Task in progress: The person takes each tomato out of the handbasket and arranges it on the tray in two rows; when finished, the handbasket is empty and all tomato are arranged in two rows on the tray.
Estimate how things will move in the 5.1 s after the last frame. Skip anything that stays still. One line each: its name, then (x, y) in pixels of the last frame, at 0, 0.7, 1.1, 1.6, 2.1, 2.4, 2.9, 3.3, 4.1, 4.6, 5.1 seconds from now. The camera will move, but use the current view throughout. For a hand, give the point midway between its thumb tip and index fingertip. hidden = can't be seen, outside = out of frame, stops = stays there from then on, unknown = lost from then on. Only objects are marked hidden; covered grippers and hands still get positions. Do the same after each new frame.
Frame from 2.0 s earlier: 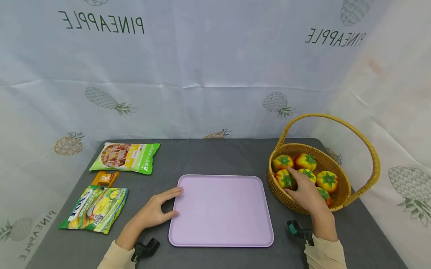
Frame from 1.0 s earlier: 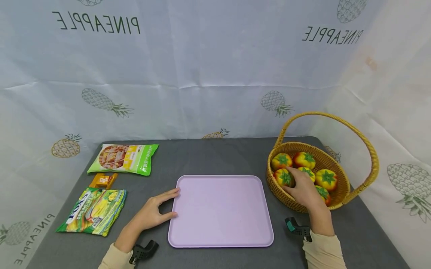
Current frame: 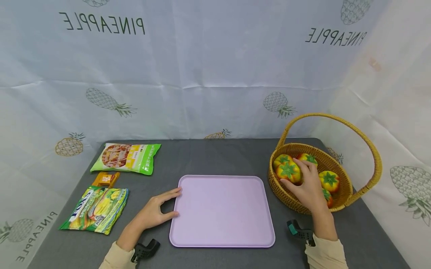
yellow-red tomato: (288, 173) (238, 175) (213, 179) (201, 183) stops
right hand: (290, 171) (237, 174) (211, 179) (198, 181) (199, 181) (199, 180) (205, 176) (224, 173) (291, 165) (309, 170) (308, 175)

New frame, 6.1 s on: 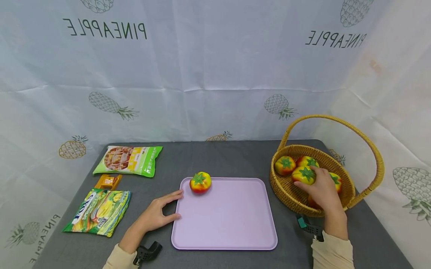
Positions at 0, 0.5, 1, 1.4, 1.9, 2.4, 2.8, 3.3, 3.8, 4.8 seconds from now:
yellow-red tomato: (304, 176) (288, 170) (259, 174) (241, 181) (228, 183) stops
right hand: (305, 175) (290, 168) (259, 173) (239, 182) (225, 184) (223, 184) (223, 184) (230, 181) (262, 172) (316, 184)

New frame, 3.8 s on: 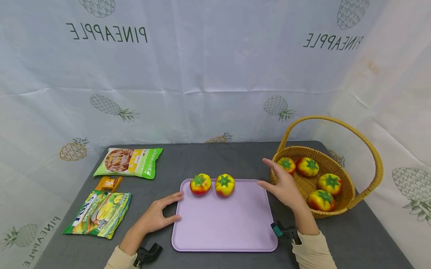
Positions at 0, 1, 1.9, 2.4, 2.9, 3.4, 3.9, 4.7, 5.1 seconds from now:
yellow-red tomato: (321, 201) (321, 201) (318, 200) (316, 200) (313, 194) (307, 180) (281, 178) (247, 185) (246, 185)
right hand: (262, 173) (315, 185) (317, 195) (314, 197) (312, 191) (306, 177) (280, 176) (243, 184) (244, 184)

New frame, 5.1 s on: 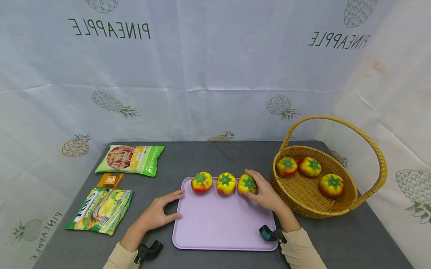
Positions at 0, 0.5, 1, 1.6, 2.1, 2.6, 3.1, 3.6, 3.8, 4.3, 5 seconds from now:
right hand: (245, 184) (246, 181) (246, 181) (249, 178) (265, 170) (289, 156) (291, 155) (288, 163) (288, 165) (288, 165) (284, 162)

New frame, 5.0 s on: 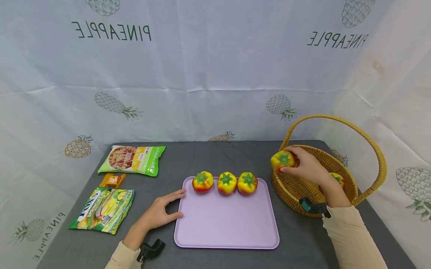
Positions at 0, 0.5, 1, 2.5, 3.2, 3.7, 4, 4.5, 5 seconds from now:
yellow-red tomato: (283, 162) (255, 185) (229, 203) (200, 214) stops
right hand: (284, 161) (256, 185) (228, 204) (199, 212) (201, 210) (225, 195) (253, 178) (296, 149) (313, 150)

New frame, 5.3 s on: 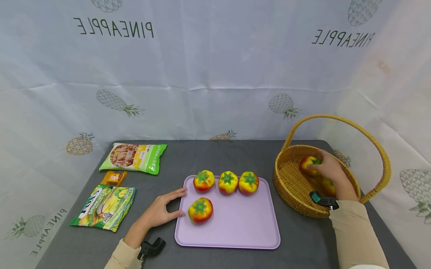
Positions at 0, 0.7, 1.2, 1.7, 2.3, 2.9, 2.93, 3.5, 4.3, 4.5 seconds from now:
yellow-red tomato: (310, 166) (310, 163) (308, 154) (296, 160) (256, 194) (230, 213) stops
right hand: (315, 157) (312, 160) (308, 150) (294, 157) (251, 193) (224, 214) (223, 214) (224, 215) (239, 207) (257, 197)

